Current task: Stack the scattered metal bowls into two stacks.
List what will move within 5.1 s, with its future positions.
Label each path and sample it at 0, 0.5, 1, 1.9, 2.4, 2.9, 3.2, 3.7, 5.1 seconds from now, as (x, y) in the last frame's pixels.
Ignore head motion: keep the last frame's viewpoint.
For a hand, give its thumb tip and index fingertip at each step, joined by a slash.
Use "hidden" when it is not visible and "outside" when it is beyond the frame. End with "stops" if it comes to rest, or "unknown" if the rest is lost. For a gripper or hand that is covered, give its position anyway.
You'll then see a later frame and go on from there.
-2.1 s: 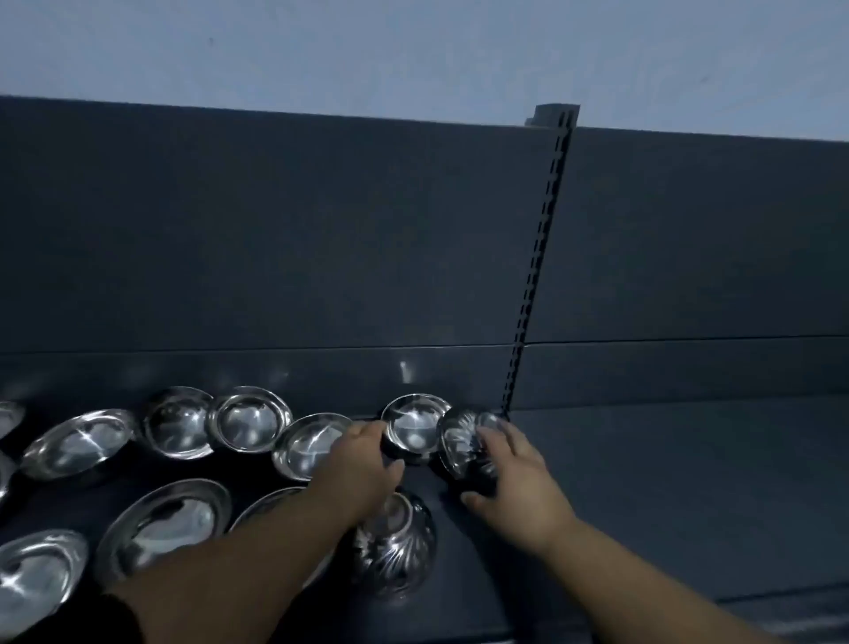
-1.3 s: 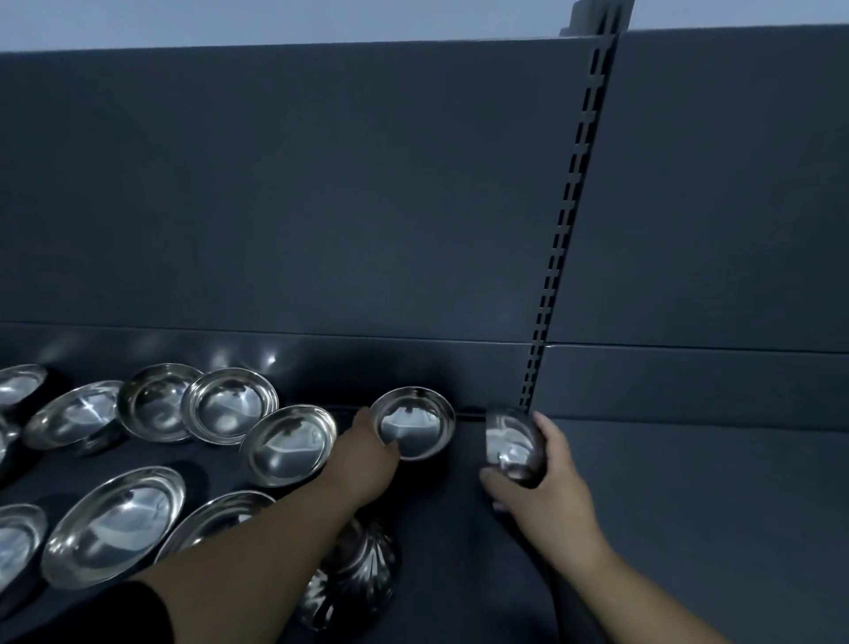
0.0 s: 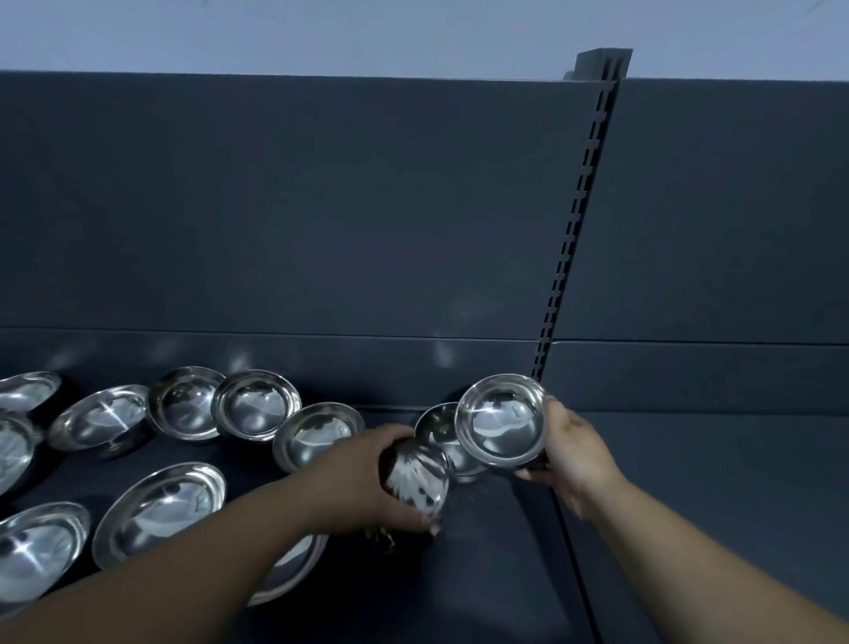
steel bowl: (443, 436) (443, 436) (443, 436) (443, 436) (443, 436) (443, 436) (479, 455) (518, 446) (473, 455)
steel bowl: (503, 421) (460, 430) (456, 454) (456, 454) (456, 454) (456, 454) (472, 454) (509, 441) (476, 444)
steel bowl: (414, 483) (398, 408) (448, 425) (453, 408) (455, 416) (459, 451) (465, 450) (496, 434) (477, 434)
steel bowl: (318, 436) (318, 436) (318, 436) (327, 439) (364, 389) (455, 408) (459, 405) (483, 390) (478, 393)
steel bowl: (283, 558) (283, 558) (283, 558) (283, 558) (283, 558) (283, 558) (283, 558) (283, 558) (232, 558)
left hand: (428, 525)/(421, 424) (420, 416)/(383, 370) (436, 394)/(455, 402) (290, 448)/(291, 433) (333, 409)/(333, 388) (413, 411)/(406, 392) (426, 412)/(428, 397) (488, 433)/(456, 377) (139, 526)/(126, 470)
right hand: (541, 401)/(514, 412) (499, 414)/(490, 442) (469, 378)/(458, 372) (498, 395)/(491, 401) (497, 403)/(498, 412) (509, 417)/(502, 426) (484, 482)/(506, 408) (513, 462)/(528, 391) (293, 524)/(333, 477)

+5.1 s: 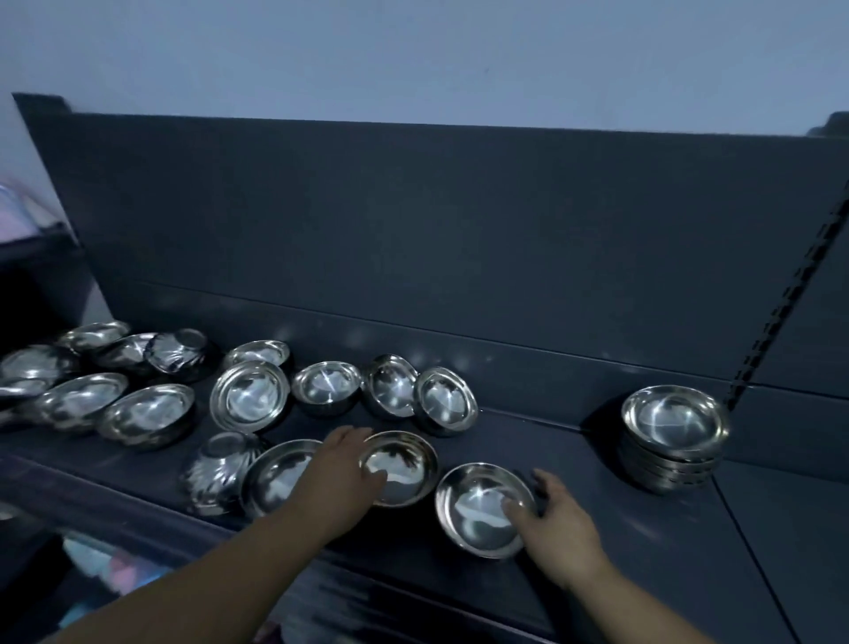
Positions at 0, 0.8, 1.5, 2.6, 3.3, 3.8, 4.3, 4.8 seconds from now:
steel bowl: (484, 509) (444, 438) (377, 453) (395, 477) (395, 477) (395, 477) (426, 478) (556, 462)
steel bowl: (395, 467) (395, 471) (402, 506) (402, 506) (402, 506) (402, 506) (431, 499) (541, 484)
steel bowl: (280, 478) (280, 478) (312, 481) (395, 451) (402, 445) (407, 471) (429, 476) (546, 460)
steel bowl: (446, 400) (446, 400) (446, 400) (444, 397) (456, 379) (406, 424) (431, 429) (549, 417)
left hand: (386, 470)/(371, 424) (347, 486)/(366, 426) (274, 451)/(296, 425) (355, 432)/(356, 426) (359, 431)/(366, 436) (359, 409)/(382, 425) (394, 426)/(403, 424) (510, 419)/(513, 410)
right hand: (502, 500)/(526, 470) (497, 440)/(492, 438) (430, 440)/(430, 440) (454, 424)/(453, 432) (474, 400)/(472, 399) (448, 416)/(447, 420) (434, 504)/(467, 429) (555, 486)/(584, 427)

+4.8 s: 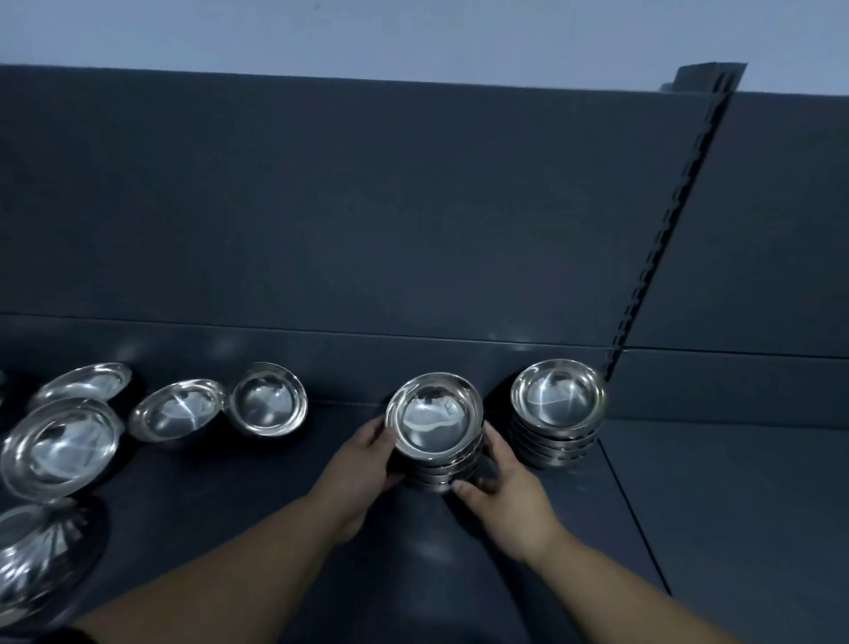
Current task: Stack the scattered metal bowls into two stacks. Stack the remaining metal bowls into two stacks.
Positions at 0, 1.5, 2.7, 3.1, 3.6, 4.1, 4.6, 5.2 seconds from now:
steel bowl: (435, 418) (455, 407) stops
steel bowl: (36, 558) (54, 549) outside outside (151, 473) (167, 471) (186, 452) (207, 464)
steel bowl: (60, 449) (60, 449) (93, 439) (84, 462) (160, 528) (157, 518) (175, 496) (205, 477)
steel bowl: (267, 400) (267, 400) (267, 400) (267, 400) (267, 400) (267, 401) (281, 381) (219, 415)
steel bowl: (176, 410) (176, 410) (176, 410) (176, 410) (176, 410) (176, 410) (176, 410) (163, 396)
left hand: (396, 425)/(402, 412) outside/(16, 508) outside outside (67, 473)/(85, 469) (95, 471)/(112, 470) (132, 435)/(138, 446) (152, 410)/(151, 430)
right hand: (449, 490)/(477, 418) (56, 532)/(94, 502) (99, 463)/(126, 464) (108, 467)/(93, 474) (200, 484)/(193, 489) (272, 425)/(264, 443) (287, 407)/(282, 412) (256, 408)/(253, 419)

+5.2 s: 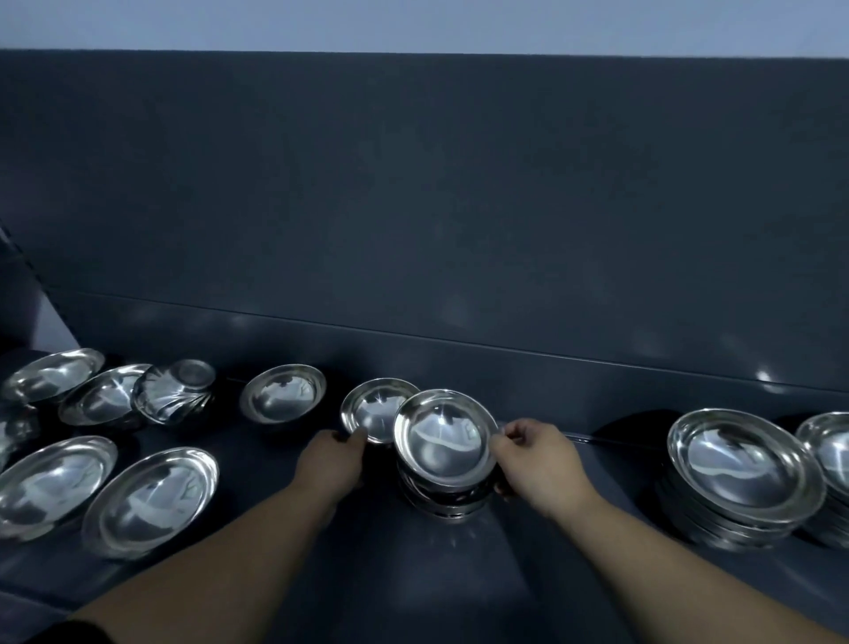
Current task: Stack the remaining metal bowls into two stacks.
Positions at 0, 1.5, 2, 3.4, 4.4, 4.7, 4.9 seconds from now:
steel bowl: (447, 497) (455, 506) (553, 496) hidden hidden hidden hidden
steel bowl: (448, 513) (454, 517) (550, 507) hidden hidden hidden hidden
steel bowl: (446, 440) (456, 495) (559, 485) hidden hidden hidden hidden
steel bowl: (378, 410) (460, 443) (560, 431) (576, 420) stops
steel bowl: (151, 501) (151, 501) (151, 501) (151, 501) (204, 478) (184, 439) (174, 455)
steel bowl: (50, 486) (50, 486) (50, 486) (50, 486) (80, 467) (97, 479) (109, 509)
left hand: (365, 424)/(358, 443) (434, 449)/(436, 436) (532, 444)/(526, 430) (98, 588)/(95, 500) (63, 487)/(42, 448) (71, 502)/(83, 466) (74, 481)/(102, 465)
right hand: (495, 438)/(491, 450) (482, 522)/(518, 426) (569, 522)/(615, 437) (192, 610)/(248, 520) (218, 465)/(213, 454) (192, 421)/(191, 415) (178, 433)/(185, 424)

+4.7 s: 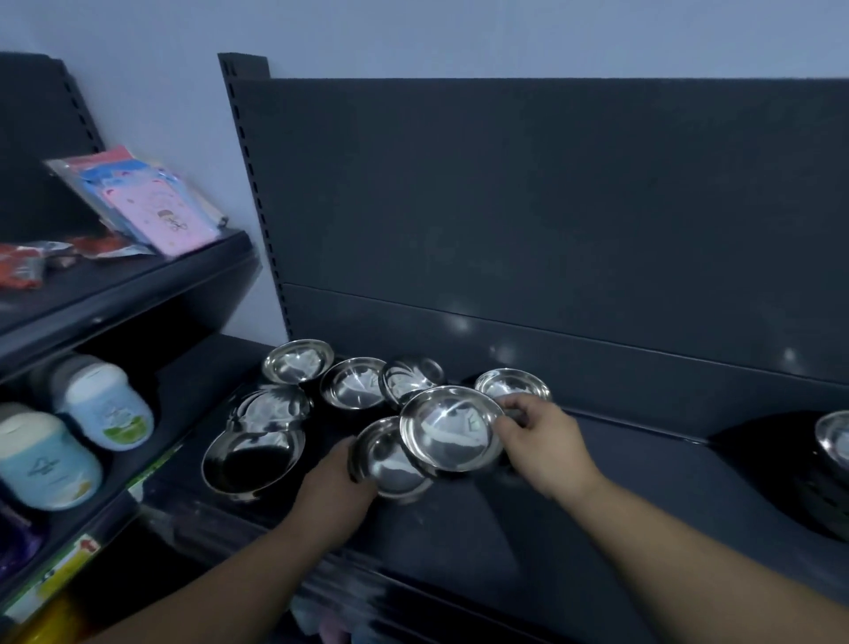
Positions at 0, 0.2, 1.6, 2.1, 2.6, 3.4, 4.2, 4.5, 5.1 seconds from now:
steel bowl: (452, 430) (438, 444) (439, 481) (439, 481) (439, 481) (439, 481) (593, 528) (699, 537) (745, 504)
steel bowl: (390, 459) (412, 488) (421, 501) (421, 501) (421, 501) (421, 501) (601, 543) (718, 554) (738, 518)
steel bowl: (512, 388) (512, 388) (503, 403) (514, 399) (439, 414) (418, 473) (608, 515) (729, 524) (750, 488)
steel bowl: (411, 380) (411, 380) (419, 379) (426, 371) (405, 313) (424, 428) (618, 467) (736, 470) (758, 447)
left hand: (374, 477)/(367, 445) (378, 458)/(384, 447) (411, 387)/(416, 398) (429, 357)/(430, 358) (390, 339)/(397, 329) (382, 479)/(391, 438) (603, 535)/(564, 422) (729, 532)/(676, 436) (765, 519)/(676, 426)
right hand: (494, 415)/(484, 409) (478, 425)/(472, 416) (529, 428)/(524, 430) (545, 424)/(542, 423) (489, 396)/(480, 408) (477, 488)/(481, 444) (632, 570)/(674, 478) (766, 581)/(793, 486) (761, 594)/(765, 537)

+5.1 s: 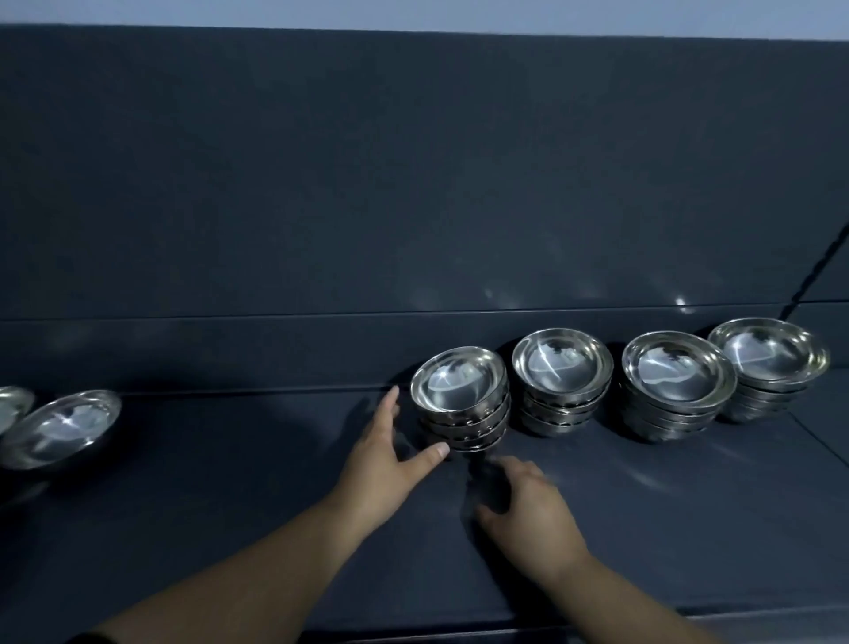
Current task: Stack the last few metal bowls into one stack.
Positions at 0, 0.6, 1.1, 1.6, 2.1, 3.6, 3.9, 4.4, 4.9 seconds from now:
steel bowl: (60, 429) (60, 429) (60, 429) (60, 429) (60, 429) (11, 407) outside outside outside
steel bowl: (12, 408) (12, 408) (12, 408) (12, 408) (12, 408) (12, 408) (12, 408) (12, 408) outside
left hand: (452, 450)/(398, 383) outside outside outside outside outside outside outside outside
right hand: (474, 512)/(484, 458) (89, 555)/(135, 478) outside outside outside (67, 406)/(64, 406) outside outside outside

